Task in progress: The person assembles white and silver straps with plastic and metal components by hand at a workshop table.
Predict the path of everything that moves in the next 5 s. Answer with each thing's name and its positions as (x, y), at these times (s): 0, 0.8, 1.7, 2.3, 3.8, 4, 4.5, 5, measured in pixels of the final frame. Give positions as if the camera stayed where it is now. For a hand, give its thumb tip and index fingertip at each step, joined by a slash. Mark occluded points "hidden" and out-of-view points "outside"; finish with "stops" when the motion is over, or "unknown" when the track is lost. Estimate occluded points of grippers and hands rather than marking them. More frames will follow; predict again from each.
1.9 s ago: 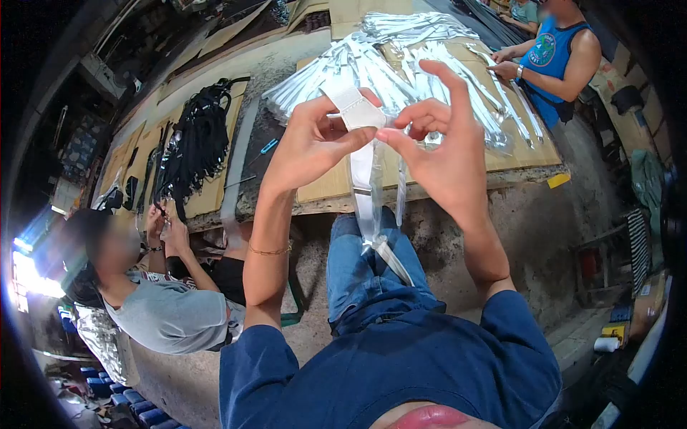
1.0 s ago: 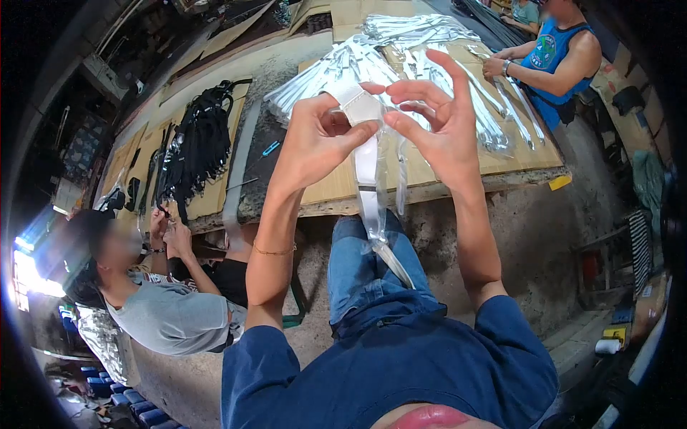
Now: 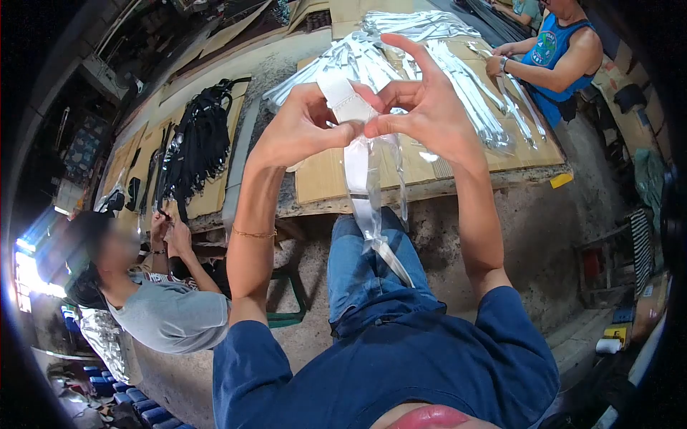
white Y-shaped strap in clear plastic sleeve: (360, 148) (355, 152) (355, 152) (360, 149) (355, 130) (356, 128) (360, 110) (379, 102)
left hand: (357, 126)/(372, 104) (346, 125)/(353, 107) (343, 124)/(344, 118) (352, 127)/(348, 108) (352, 114)/(346, 106) (353, 112)/(341, 112) (355, 141)/(353, 145) (349, 204)/(337, 204)
right hand: (367, 130)/(379, 45) (362, 140)/(368, 106) (361, 133)/(361, 126) (361, 115)/(359, 105) (363, 124)/(364, 104) (364, 121)/(365, 103) (361, 103)/(361, 94) (394, 78)/(388, 66)

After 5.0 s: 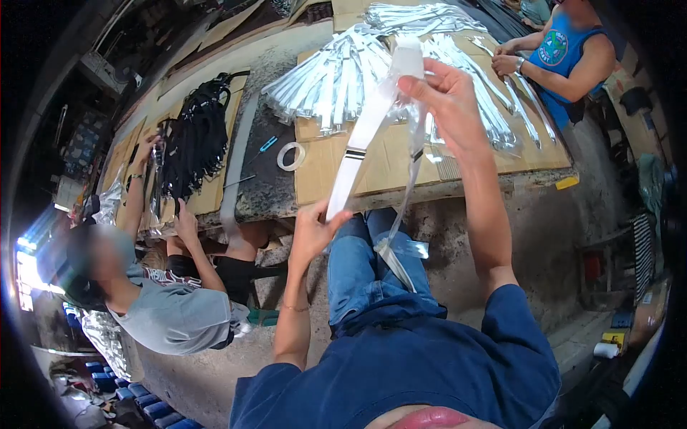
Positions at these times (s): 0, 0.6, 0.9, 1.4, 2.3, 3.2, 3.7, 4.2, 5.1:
white Y-shaped strap in clear plastic sleeve: (384, 105) (372, 120) (393, 120) (373, 125) (358, 114) (347, 85) (338, 100) (335, 96) (351, 64)
left hand: (350, 212)/(338, 211) (350, 128)/(344, 97) (377, 96)/(372, 84) (379, 115)/(357, 85) (353, 156)/(344, 152) (290, 168)/(285, 149) (338, 82)/(341, 82) (328, 75)/(339, 81) (336, 81)/(338, 73)
right hand: (402, 81)/(395, 67) (376, 101)/(372, 86) (404, 101)/(403, 80) (380, 100)/(380, 86) (358, 90)/(356, 82) (352, 51)/(341, 41) (343, 66)/(336, 51) (334, 72)/(336, 57) outside/(317, 13)

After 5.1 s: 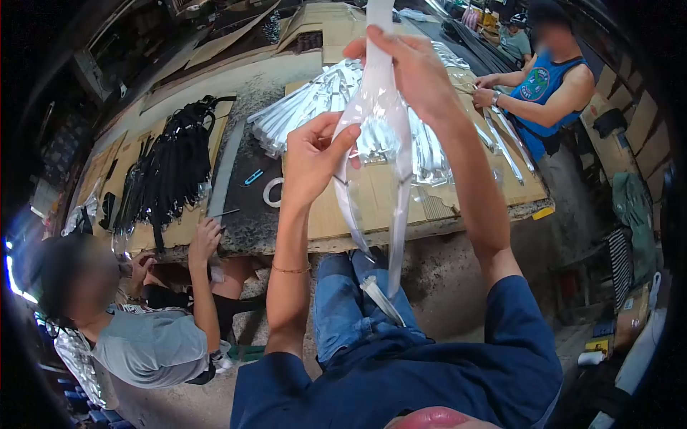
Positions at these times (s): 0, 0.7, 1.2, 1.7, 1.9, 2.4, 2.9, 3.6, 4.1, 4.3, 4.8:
white Y-shaped strap in clear plastic sleeve: (376, 113) (349, 77) (354, 87) (363, 82) (366, 82) (370, 82) (349, 85) (341, 87) (349, 100) (348, 102) (362, 83)
left hand: (357, 128)/(356, 118) (311, 182)/(298, 158) (357, 72)/(356, 73) (371, 84)/(368, 76) (373, 97)/(368, 87) (369, 84)/(371, 90) (354, 65)/(349, 61) (330, 62)/(325, 53) (344, 73)/(335, 59) (349, 78)/(335, 61) (348, 118)/(335, 104)
right hand: (372, 28)/(349, 54) (334, 10)/(328, 25) (326, 24)/(320, 33) (345, 19)/(338, 27) (350, 8)/(338, 16) (346, 12)/(342, 20) (339, 31)/(328, 22) (357, 79)/(351, 78) (359, 70)/(355, 70) (358, 83)/(362, 82) (369, 54)/(365, 50)

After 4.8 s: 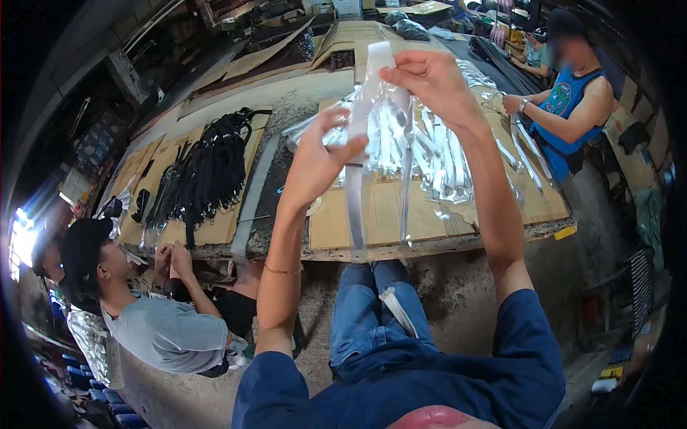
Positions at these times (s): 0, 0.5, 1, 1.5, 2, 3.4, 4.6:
white Y-shaped strap in clear plastic sleeve: (378, 102) (368, 96) (366, 99) (360, 98) (365, 101) (347, 212) (347, 212)
roll of clear tape: (308, 201) (308, 201) (308, 201) (308, 201) (308, 201) (307, 202) (358, 325)
left hand: (362, 133)/(354, 121) (319, 113)/(324, 113) (354, 74)/(353, 74) (347, 70)/(349, 68) (354, 70)/(356, 70) (312, 213)/(310, 203) (362, 306)/(352, 311)
right hand: (378, 77)/(377, 73) (370, 68)/(369, 61) (360, 72)/(358, 62) (363, 74)/(361, 63) (361, 78)/(360, 67) (322, 209)/(323, 204) (363, 308)/(358, 286)

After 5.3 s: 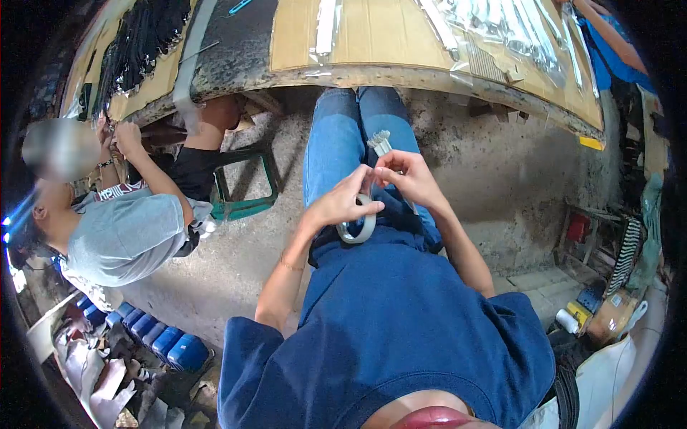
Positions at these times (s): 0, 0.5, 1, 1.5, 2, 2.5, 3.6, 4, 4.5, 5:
roll of clear tape: (356, 220) (346, 204) hidden hidden hidden hidden hidden (237, 32) (240, 19) (245, 19)
left hand: (379, 211)/(379, 183) (363, 228)/(358, 193) (332, 149)/(337, 134) (336, 106)/(330, 100) (338, 98)/(335, 94) (338, 106)/(334, 103) (276, 27)/(259, 36) (280, 28)/(273, 26) (287, 25)/(268, 19) (280, 5)/(265, 6)
right hand: (378, 168)/(378, 169) (368, 177)/(367, 179) (362, 130)/(358, 131) (352, 97)/(352, 98) (355, 93)/(358, 93) (357, 103)/(359, 104) (294, 24)/(311, 7) (303, 9)/outside (372, 15)/(381, 8) (382, 24)/(386, 24)

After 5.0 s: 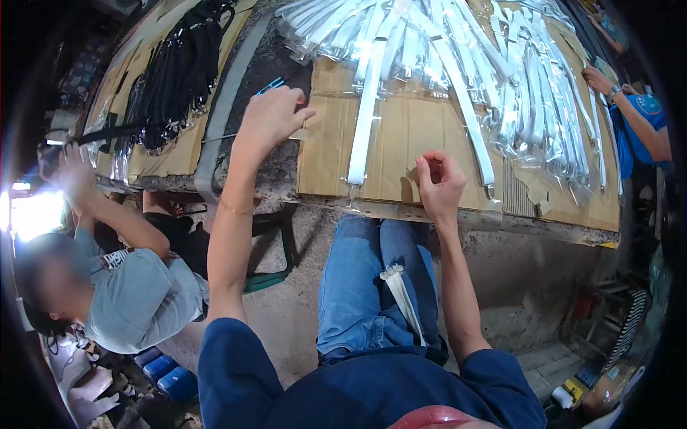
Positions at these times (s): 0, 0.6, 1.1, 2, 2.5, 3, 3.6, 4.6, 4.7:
white Y-shaped strap in clear plastic sleeve: (399, 27) (410, 20) outside hidden hidden outside outside outside outside
left hand: (311, 116)/(294, 110) outside outside unknown
right hand: (422, 159)/(426, 159) (424, 158)/(436, 147) (511, 219)/(535, 212) unknown

